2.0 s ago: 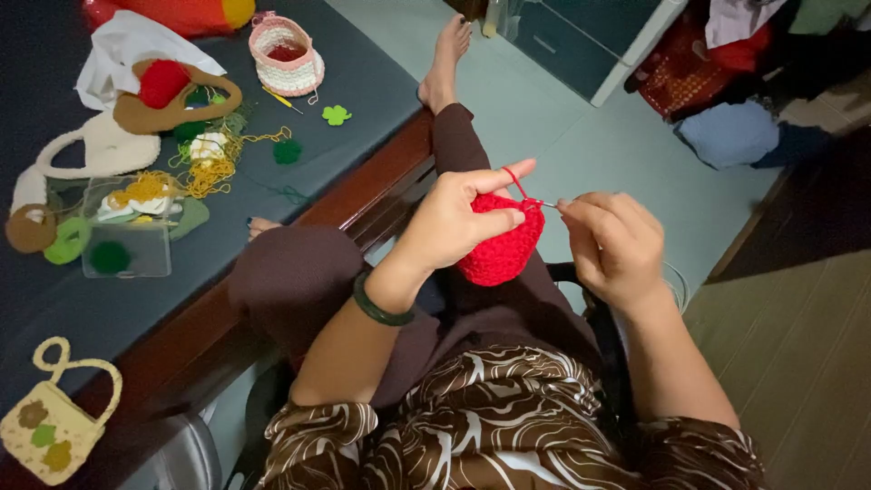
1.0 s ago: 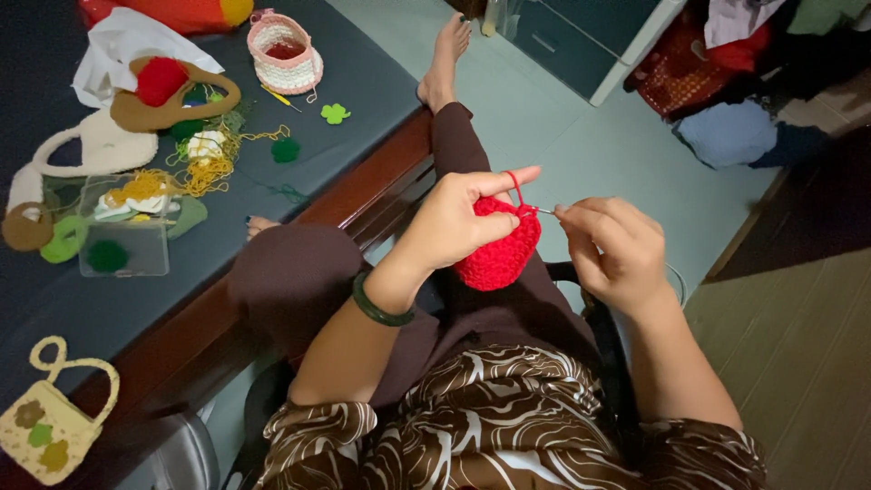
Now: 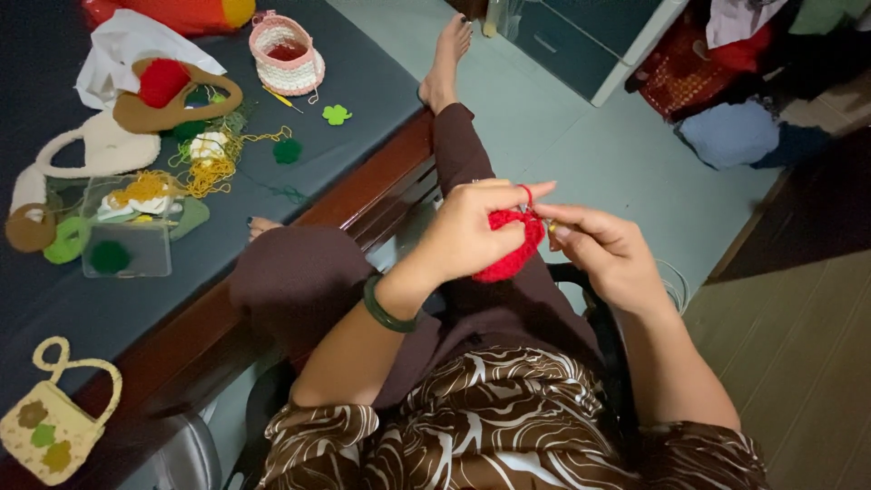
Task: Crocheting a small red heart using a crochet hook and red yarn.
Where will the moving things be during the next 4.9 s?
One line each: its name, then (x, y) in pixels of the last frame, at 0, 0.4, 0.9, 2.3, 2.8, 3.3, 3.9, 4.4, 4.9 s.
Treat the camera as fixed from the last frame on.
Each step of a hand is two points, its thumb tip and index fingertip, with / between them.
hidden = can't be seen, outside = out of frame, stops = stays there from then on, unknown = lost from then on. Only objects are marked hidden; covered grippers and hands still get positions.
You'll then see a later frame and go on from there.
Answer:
red crocheted heart piece: (512, 249) (515, 241) (504, 251) (521, 222) (541, 205) (515, 249) (501, 257) (511, 251) (521, 249)
yellow-handled crochet hook: (550, 226) (561, 219) (569, 225) (554, 221) (546, 217) (566, 216) (549, 220) stops
left hand: (518, 228)/(542, 205) (531, 216)/(545, 189) (521, 226)/(540, 207) (522, 224)/(517, 221) (535, 204)/(541, 180) (524, 223)/(531, 181) (508, 226)/(532, 188) (513, 229)/(534, 191) (523, 229)/(538, 207)
right hand: (561, 233)/(542, 212) (568, 225)/(558, 203) (588, 228)/(548, 226) (567, 232)/(539, 209) (554, 214)/(543, 192) (563, 215)/(568, 201) (565, 218)/(554, 221) (565, 223)/(558, 217) (566, 218)/(559, 209)

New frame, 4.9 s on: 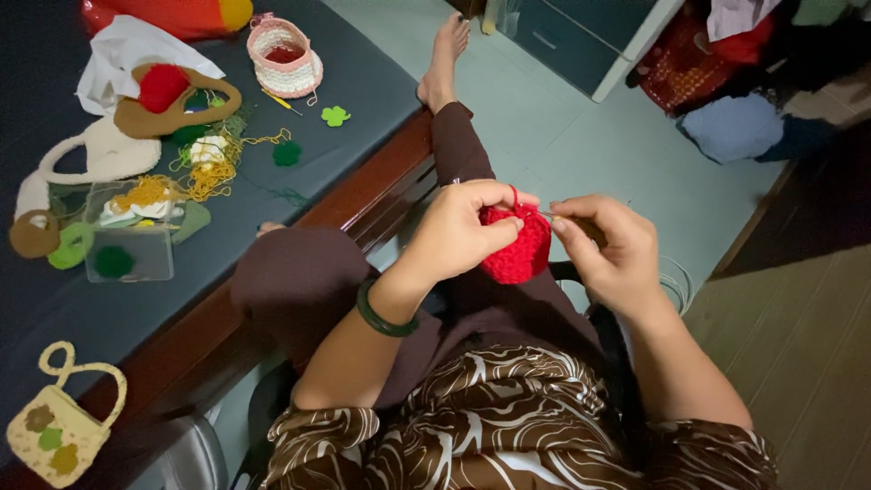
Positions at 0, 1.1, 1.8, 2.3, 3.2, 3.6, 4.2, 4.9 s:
red crocheted heart piece: (517, 248) (512, 242) (516, 237) (508, 245) (484, 265) (496, 266) (508, 244) (503, 251)
yellow-handled crochet hook: (551, 215) (540, 219) (552, 205) (552, 210) (538, 227) (539, 230) (542, 210) (550, 208)
left hand: (520, 228)/(534, 206) (522, 225)/(528, 204) (524, 215)/(529, 172) (519, 227)/(528, 184) (503, 234)/(530, 211) (519, 235)/(522, 227) (522, 209)/(520, 145) (521, 219)/(524, 152)
right hand: (562, 216)/(555, 207) (552, 230)/(533, 209) (561, 210)/(553, 196) (574, 211)/(554, 207) (561, 229)/(541, 227) (550, 238)/(528, 221) (546, 216)/(542, 196) (565, 210)/(556, 203)

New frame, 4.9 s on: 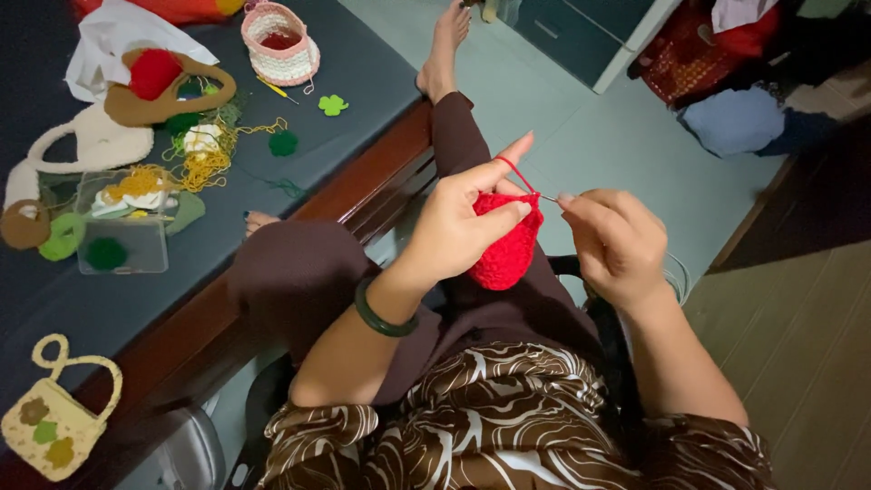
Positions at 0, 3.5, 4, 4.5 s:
red crocheted heart piece: (506, 245) (499, 32) (508, 97) (520, 178)
yellow-handled crochet hook: (555, 201) outside (572, 49) (594, 139)
left hand: (526, 212)/(530, 144) outside unknown
right hand: (570, 204)/(561, 196) (528, 139)/(571, 102) (528, 155)/(566, 117) (615, 281)/(629, 248)

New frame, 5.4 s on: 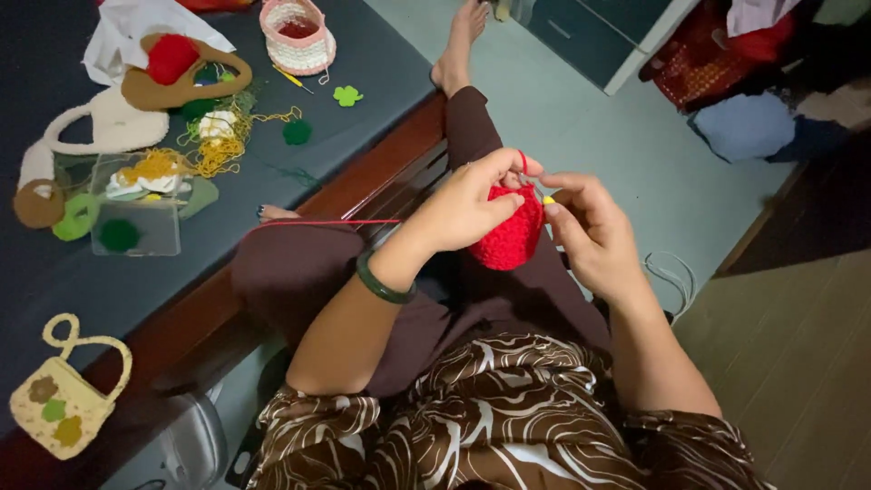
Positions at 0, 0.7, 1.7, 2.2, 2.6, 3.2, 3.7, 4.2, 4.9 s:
yellow-handled crochet hook: (548, 201) (544, 202) (545, 207) (543, 222) (538, 224) (553, 215) (548, 211) (544, 210) (542, 223)
left hand: (517, 201)/(532, 177) (525, 196)/(524, 143) (517, 209)/(530, 149) (517, 219)/(536, 164) (523, 218)/(544, 179) (534, 213)/(534, 151) (525, 213)/(527, 150) (517, 208)/(523, 146) (511, 208)/(524, 150)
right hand: (553, 206)/(545, 183) (547, 210)/(543, 183) (552, 212)/(545, 198) (550, 226)/(539, 200) (545, 227)/(530, 199) (559, 219)/(561, 191) (556, 219)/(551, 202) (554, 219)/(545, 204) (551, 228)/(541, 212)

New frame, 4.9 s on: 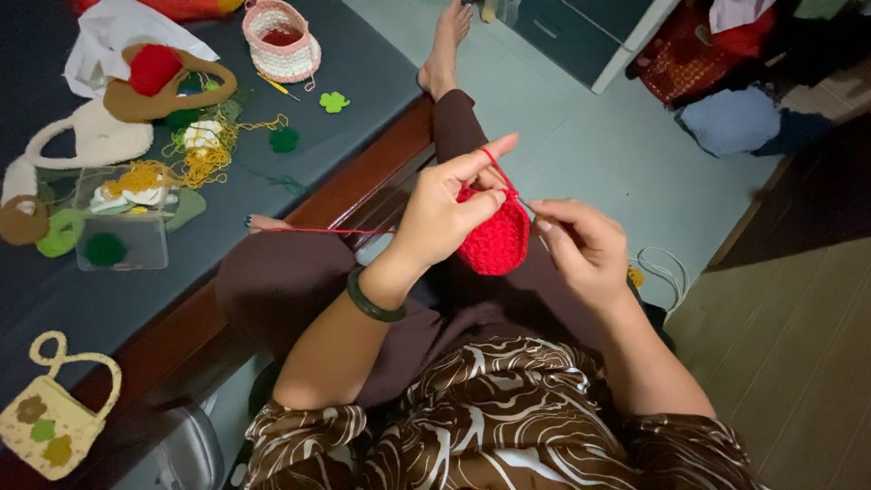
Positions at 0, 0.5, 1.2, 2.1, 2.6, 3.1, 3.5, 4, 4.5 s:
red crocheted heart piece: (494, 237) (493, 207) (516, 216) (535, 206) (531, 200) (529, 213) (507, 231) stops
yellow-handled crochet hook: (533, 216) (526, 210) (563, 207) (563, 205) (570, 202) (579, 209) (567, 216) stops
left hand: (502, 201)/(512, 143) (507, 208)/(520, 176) (508, 203)/(518, 143) (492, 202)/(516, 224) (517, 242)/(483, 246) (528, 231)/(536, 142) (499, 225)/(529, 141) (502, 225)/(527, 144) (511, 222)/(528, 145)
right hand: (543, 221)/(532, 205) (539, 226)/(523, 205) (570, 210)/(559, 170) (568, 209)/(559, 174) (575, 207)/(565, 168) (588, 212)/(580, 173) (577, 219)/(565, 183) stops

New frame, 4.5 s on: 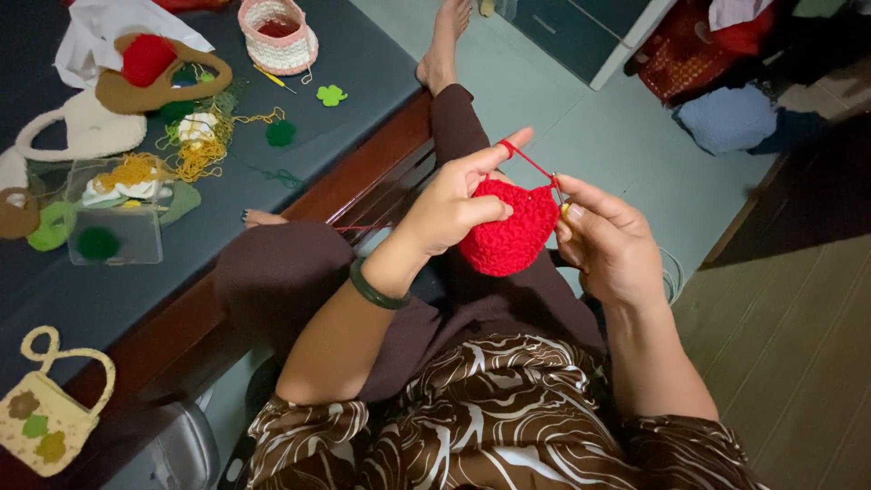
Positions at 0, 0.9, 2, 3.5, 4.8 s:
red crocheted heart piece: (509, 230) (497, 197) (505, 212) (507, 217) (505, 227)
yellow-handled crochet hook: (565, 208) (529, 204) (534, 189) (545, 202) (544, 209)
left hand: (511, 219)/(529, 142) (502, 210)/(527, 144) (519, 202)/(511, 130) (531, 206)/(528, 186) (538, 206)/(516, 123)
right hand: (571, 213)/(562, 178) (565, 220)/(533, 204) (547, 202)/(538, 186) (553, 208)/(545, 180) (549, 214)/(543, 184)

